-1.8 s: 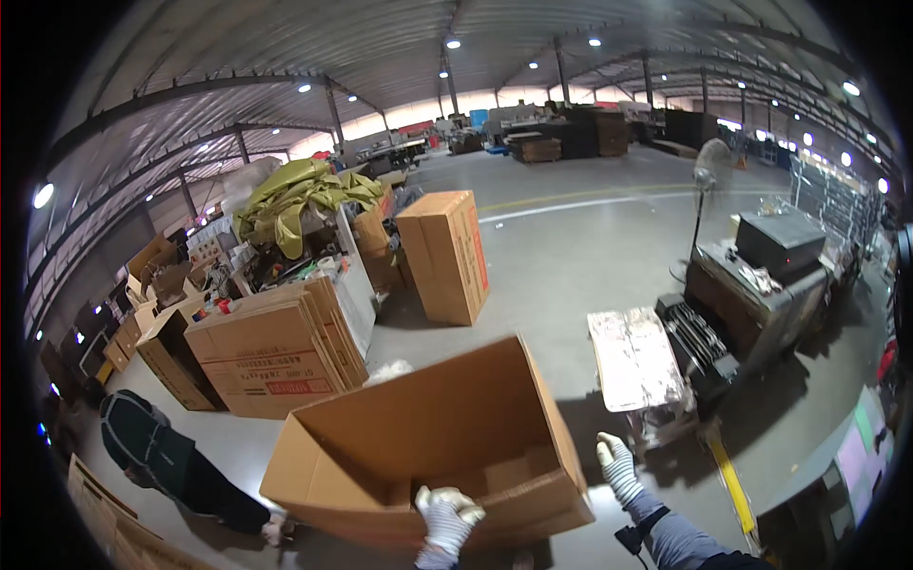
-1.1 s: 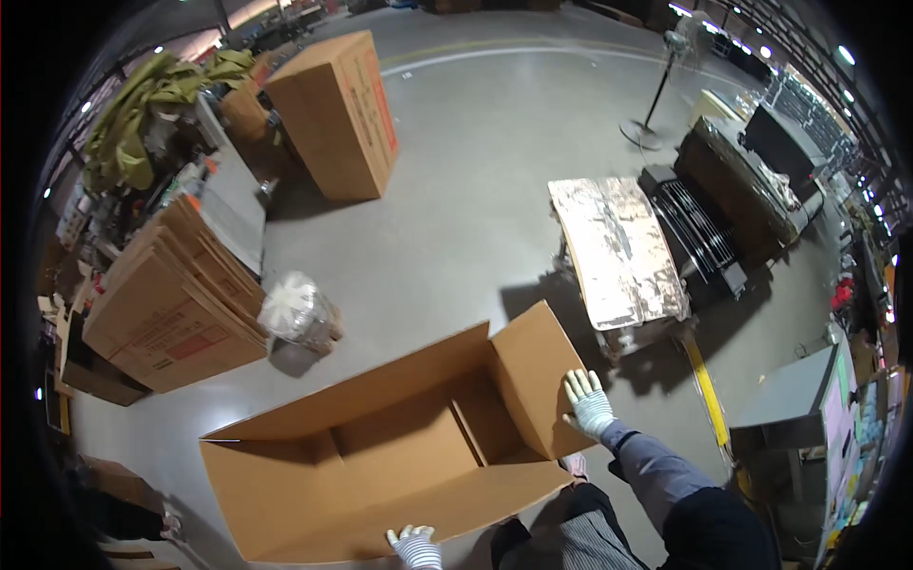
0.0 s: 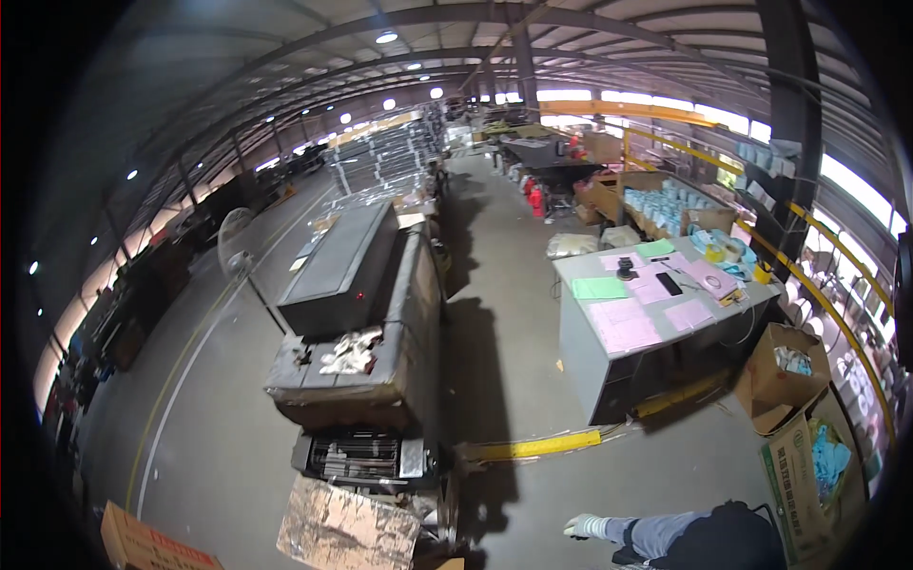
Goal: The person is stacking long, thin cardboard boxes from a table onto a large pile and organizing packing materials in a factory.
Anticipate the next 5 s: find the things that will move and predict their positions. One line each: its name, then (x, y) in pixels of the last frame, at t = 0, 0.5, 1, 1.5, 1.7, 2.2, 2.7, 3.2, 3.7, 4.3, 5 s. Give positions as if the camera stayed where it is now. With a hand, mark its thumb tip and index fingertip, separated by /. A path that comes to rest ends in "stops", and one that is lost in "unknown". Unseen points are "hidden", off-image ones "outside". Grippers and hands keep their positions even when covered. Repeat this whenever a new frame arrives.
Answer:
long plastic-wrapped cardboard pack: hidden hidden hidden (383, 213) (383, 213) (383, 213) (381, 212) (379, 208) (382, 207) (400, 204) (411, 198)
long plastic-wrapped cardboard pack: hidden hidden hidden hidden hidden (391, 205) (383, 210) (382, 214) (373, 211) (395, 214) (406, 217)
left hand: outside (455, 499)/(452, 501) (499, 369)/(498, 372) (453, 311)/(452, 319) (450, 285)/(449, 290) (431, 209)/(429, 212) (418, 221)/(412, 224) (425, 219)/(416, 227) (428, 218)/(423, 228) (423, 214)/(423, 223) (428, 212)/(428, 218)
right hand: (558, 534)/(560, 532) (514, 422)/(512, 416) (556, 310)/(561, 311) (489, 216)/(487, 214) (479, 207)/(477, 207) (461, 188)/(457, 189) (428, 206)/(423, 203) (434, 212)/(428, 213) (423, 211)/(415, 208) (437, 209)/(424, 204) (440, 209)/(426, 206)

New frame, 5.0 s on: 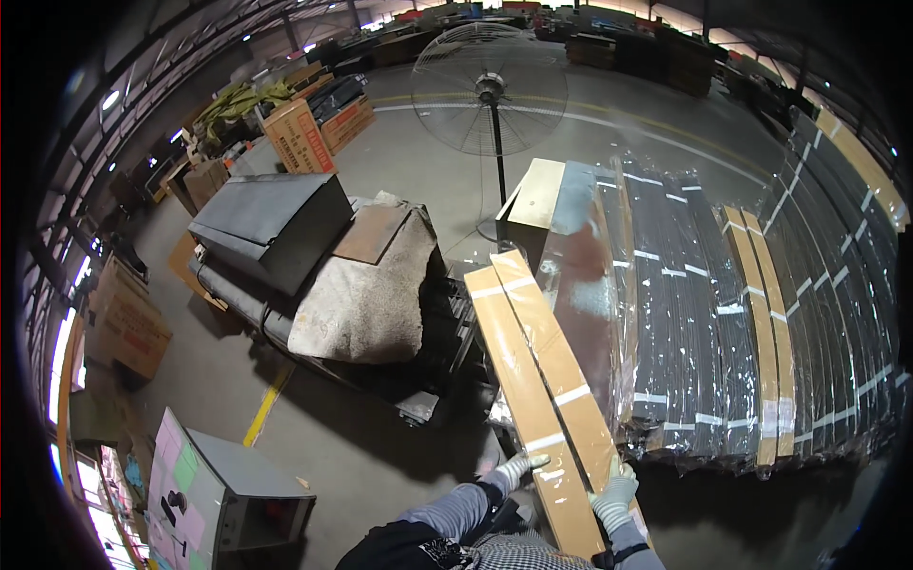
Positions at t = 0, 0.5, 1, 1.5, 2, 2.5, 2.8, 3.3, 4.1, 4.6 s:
long plastic-wrapped cardboard pack: (524, 399) (473, 400) (438, 377) (410, 340) (408, 325) (472, 301) (472, 301) hidden hidden hidden
long plastic-wrapped cardboard pack: (566, 388) (524, 388) (473, 344) (452, 316) (440, 301) (486, 266) (486, 266) hidden hidden hidden
long plastic-wrapped cardboard pack: (621, 306) (621, 306) (621, 306) (621, 306) (621, 306) (621, 306) (621, 298) (552, 328) (547, 397) (484, 419)
long plastic-wrapped cardboard pack: hidden hidden hidden hidden hidden (645, 276) (645, 276) (632, 291) (596, 379) (512, 387)
left hand: (547, 455)/(547, 451) (515, 452)/(519, 455) (428, 374)/(443, 375) (420, 356)/(437, 358) (402, 336)/(428, 336) (494, 367)/(510, 381) (563, 372)/(568, 384) (557, 438)/(554, 437) (565, 458)/(561, 452) (500, 439)/(508, 442)
right hand: (584, 494)/(618, 457) (575, 480)/(592, 437) (501, 390)/(503, 348) (489, 365)/(492, 327) (468, 338)/(467, 304) (617, 379)/(641, 366) (603, 412)/(643, 387) (602, 439)/(626, 425) (595, 497)/(634, 464) (569, 475)/(583, 427)

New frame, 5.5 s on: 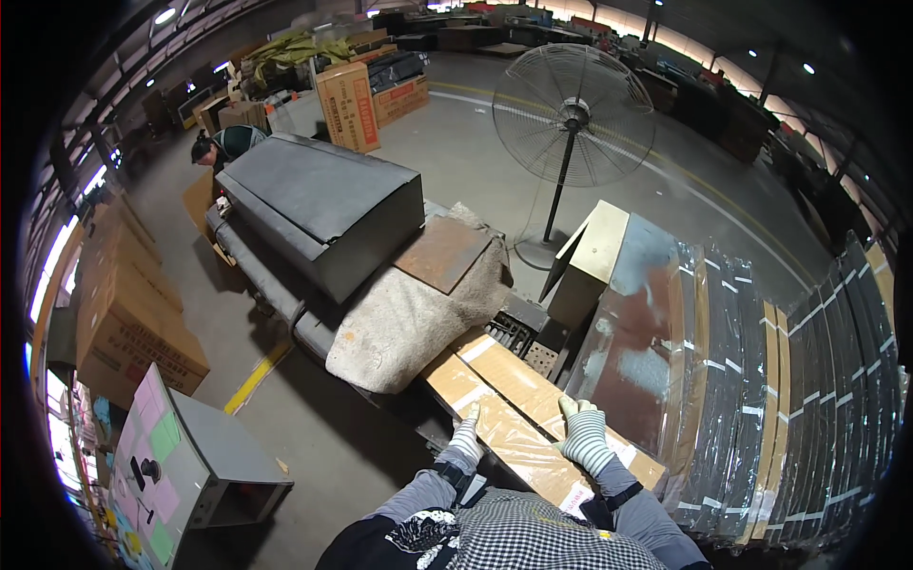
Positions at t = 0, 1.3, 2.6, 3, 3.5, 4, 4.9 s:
long plastic-wrapped cardboard pack: (478, 403) (516, 375) hidden hidden hidden hidden hidden
long plastic-wrapped cardboard pack: (516, 378) (536, 343) hidden hidden hidden hidden hidden
long plastic-wrapped cardboard pack: (685, 370) (674, 388) (573, 442) (536, 456) (476, 427) (480, 396) (491, 385)
long plastic-wrapped cardboard pack: hidden (723, 401) (636, 445) (594, 449) (530, 409) (530, 375) (566, 355)
left hand: (475, 407)/(462, 408) (624, 454)/(621, 460) (595, 509)/(585, 507) (564, 505)/(563, 497) (497, 439)/(505, 442) (486, 403)/(481, 411) (491, 385)/(498, 391)
right hand: (554, 446)/(567, 401) (651, 502)/(693, 486) (607, 545)/(648, 522) (593, 543)/(627, 508) (562, 476)/(580, 431) (564, 437)/(574, 395) (549, 404)/(566, 373)

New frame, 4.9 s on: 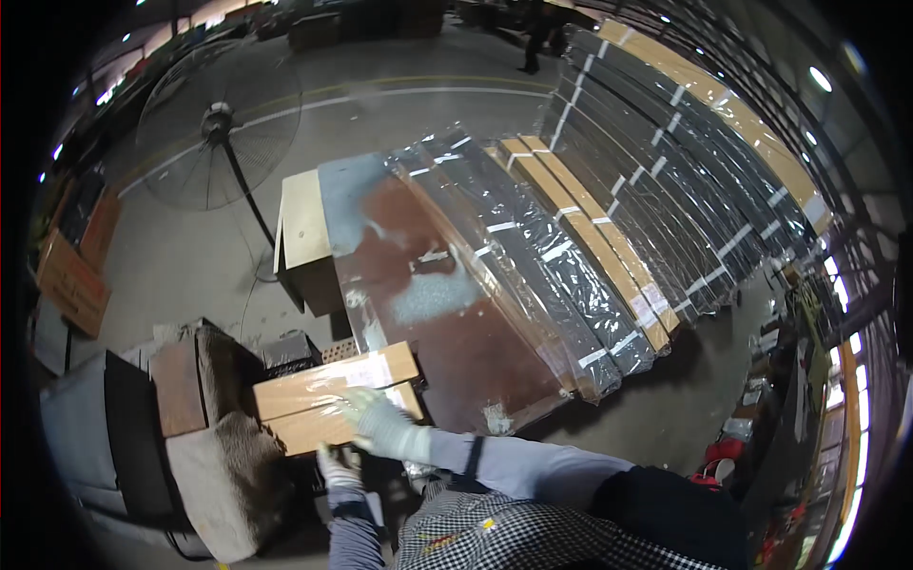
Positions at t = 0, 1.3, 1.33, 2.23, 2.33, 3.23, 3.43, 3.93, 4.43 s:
long plastic-wrapped cardboard pack: (488, 264) (416, 347) (417, 348) (430, 371) (412, 392) (337, 449) (338, 433) (335, 429) (339, 438)
long plastic-wrapped cardboard pack: (514, 249) (523, 273) (521, 275) (460, 342) (438, 364) (330, 433) (319, 431) (309, 426) (308, 393)
left hand: (317, 443)/(329, 437) (489, 455)/(481, 449) (487, 458)/(482, 452) (526, 471)/(515, 459) (501, 453)/(487, 441) (327, 468)/(337, 453) (330, 457)/(340, 448) (319, 455)/(334, 448) (279, 464)/(292, 450)
right hand: (355, 435)/(338, 401) (542, 383)/(566, 334) (541, 386)/(558, 344) (537, 440)/(547, 394) (551, 455)/(555, 408) (413, 437)/(384, 402) (415, 431)/(383, 394) (401, 427)/(368, 390) (339, 414)/(320, 392)

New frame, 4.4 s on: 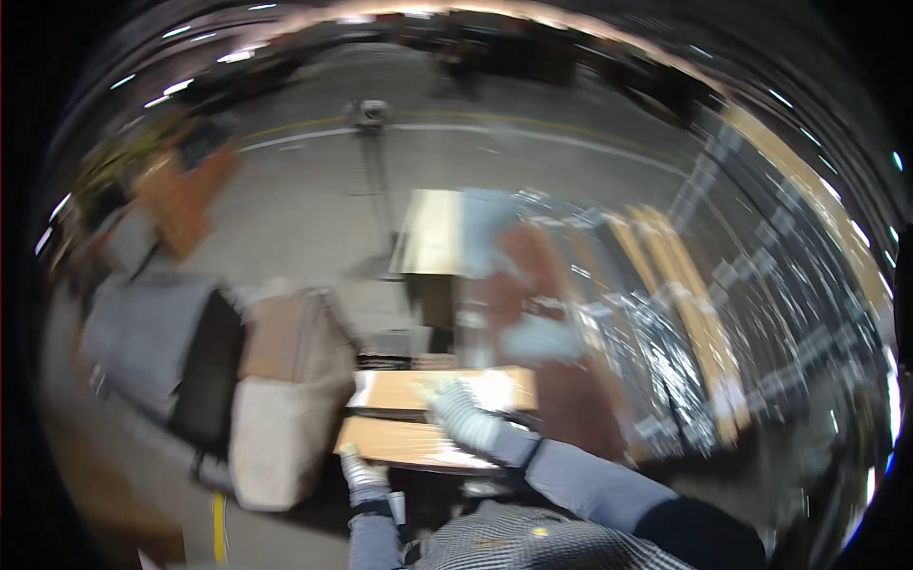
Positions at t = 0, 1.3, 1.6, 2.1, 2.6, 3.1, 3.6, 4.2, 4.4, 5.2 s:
long plastic-wrapped cardboard pack: (599, 321) (599, 374) (574, 375) (541, 427) (466, 490) (402, 470) (389, 458) (386, 436) (408, 419) hidden
long plastic-wrapped cardboard pack: (628, 306) (625, 341) (594, 362) (554, 391) (467, 443) (428, 428) (419, 418) (406, 388) (409, 377) hidden
long plastic-wrapped cardboard pack: hidden (637, 323) (637, 323) (637, 323) (637, 323) (637, 323) (637, 323) (637, 323) (637, 323) (609, 382)
long plastic-wrapped cardboard pack: hidden (681, 304) (681, 304) (681, 304) (681, 304) (681, 304) (681, 304) (681, 304) (681, 304) (699, 325)
left hand: (345, 445)/(360, 437) (582, 489)/(579, 484) (577, 489)/(572, 491) (578, 480)/(576, 482) (498, 502)/(501, 498) (409, 467)/(412, 462) (403, 460)/(407, 457) (374, 447)/(380, 447) (458, 447)/(469, 454) (594, 498)/(588, 490)
right hand: (430, 419)/(420, 393) (609, 451)/(633, 421) (610, 483)/(638, 445) (618, 499)/(631, 455) (579, 489)/(564, 447) (501, 460)/(483, 422) (491, 455)/(475, 413) (439, 447)/(427, 420) (538, 457)/(537, 434) (697, 430)/(715, 408)

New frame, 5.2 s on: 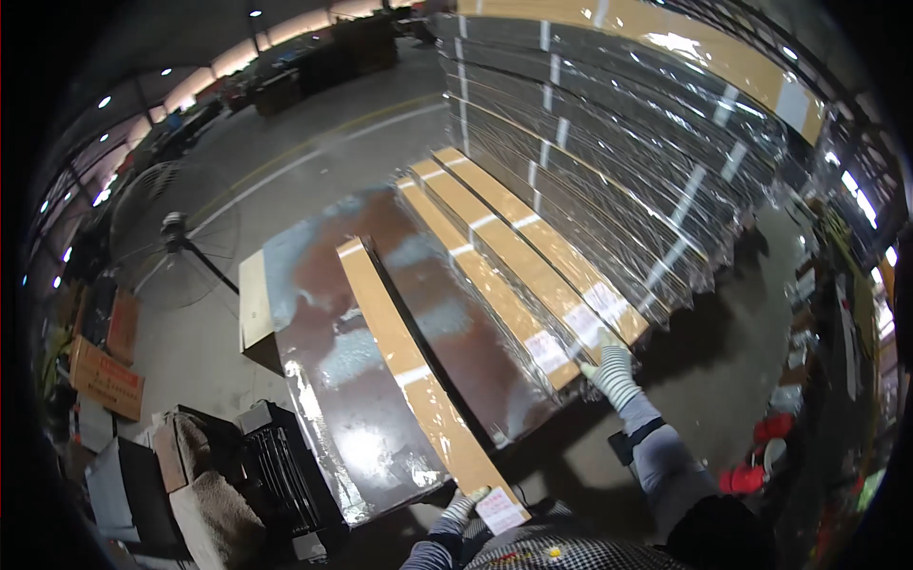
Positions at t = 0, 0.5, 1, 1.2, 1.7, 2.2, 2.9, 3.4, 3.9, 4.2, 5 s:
long plastic-wrapped cardboard pack: (415, 375) (403, 380) (400, 427) (380, 456) (323, 532) (265, 529) (299, 501) (287, 464) (287, 464) hidden hidden
long plastic-wrapped cardboard pack: (514, 254) (443, 298) (407, 378) (395, 410) (325, 485) (278, 489) (263, 468) (272, 435) (272, 435) hidden hidden
long plastic-wrapped cardboard pack: (542, 239) (542, 239) (542, 239) (542, 239) (542, 239) (542, 239) (542, 239) (542, 239) (517, 245) (460, 307) (399, 352)
long plastic-wrapped cardboard pack: (478, 271) (478, 271) (478, 271) (478, 271) (478, 271) (478, 271) (478, 271) (478, 271) (478, 271) (499, 297) (453, 286)
left hand: (485, 489)/(483, 480) (502, 484)/(504, 474) (479, 460)/(489, 459) (465, 479)/(471, 477) (373, 508)/(385, 501) (315, 514)/(321, 508) (327, 496)/(331, 487) (362, 470)/(378, 463) (497, 402)/(506, 406) (496, 435)/(492, 422) (472, 479)/(481, 469)
right hand: (579, 372)/(595, 335) (529, 445)/(542, 394) (526, 462)/(528, 411) (530, 479)/(519, 429) (439, 480)/(402, 445) (352, 485)/(324, 457) (296, 476)/(272, 457) (532, 357)/(545, 337) (576, 366)/(599, 329) (553, 388)/(573, 359) (525, 413)/(545, 366)

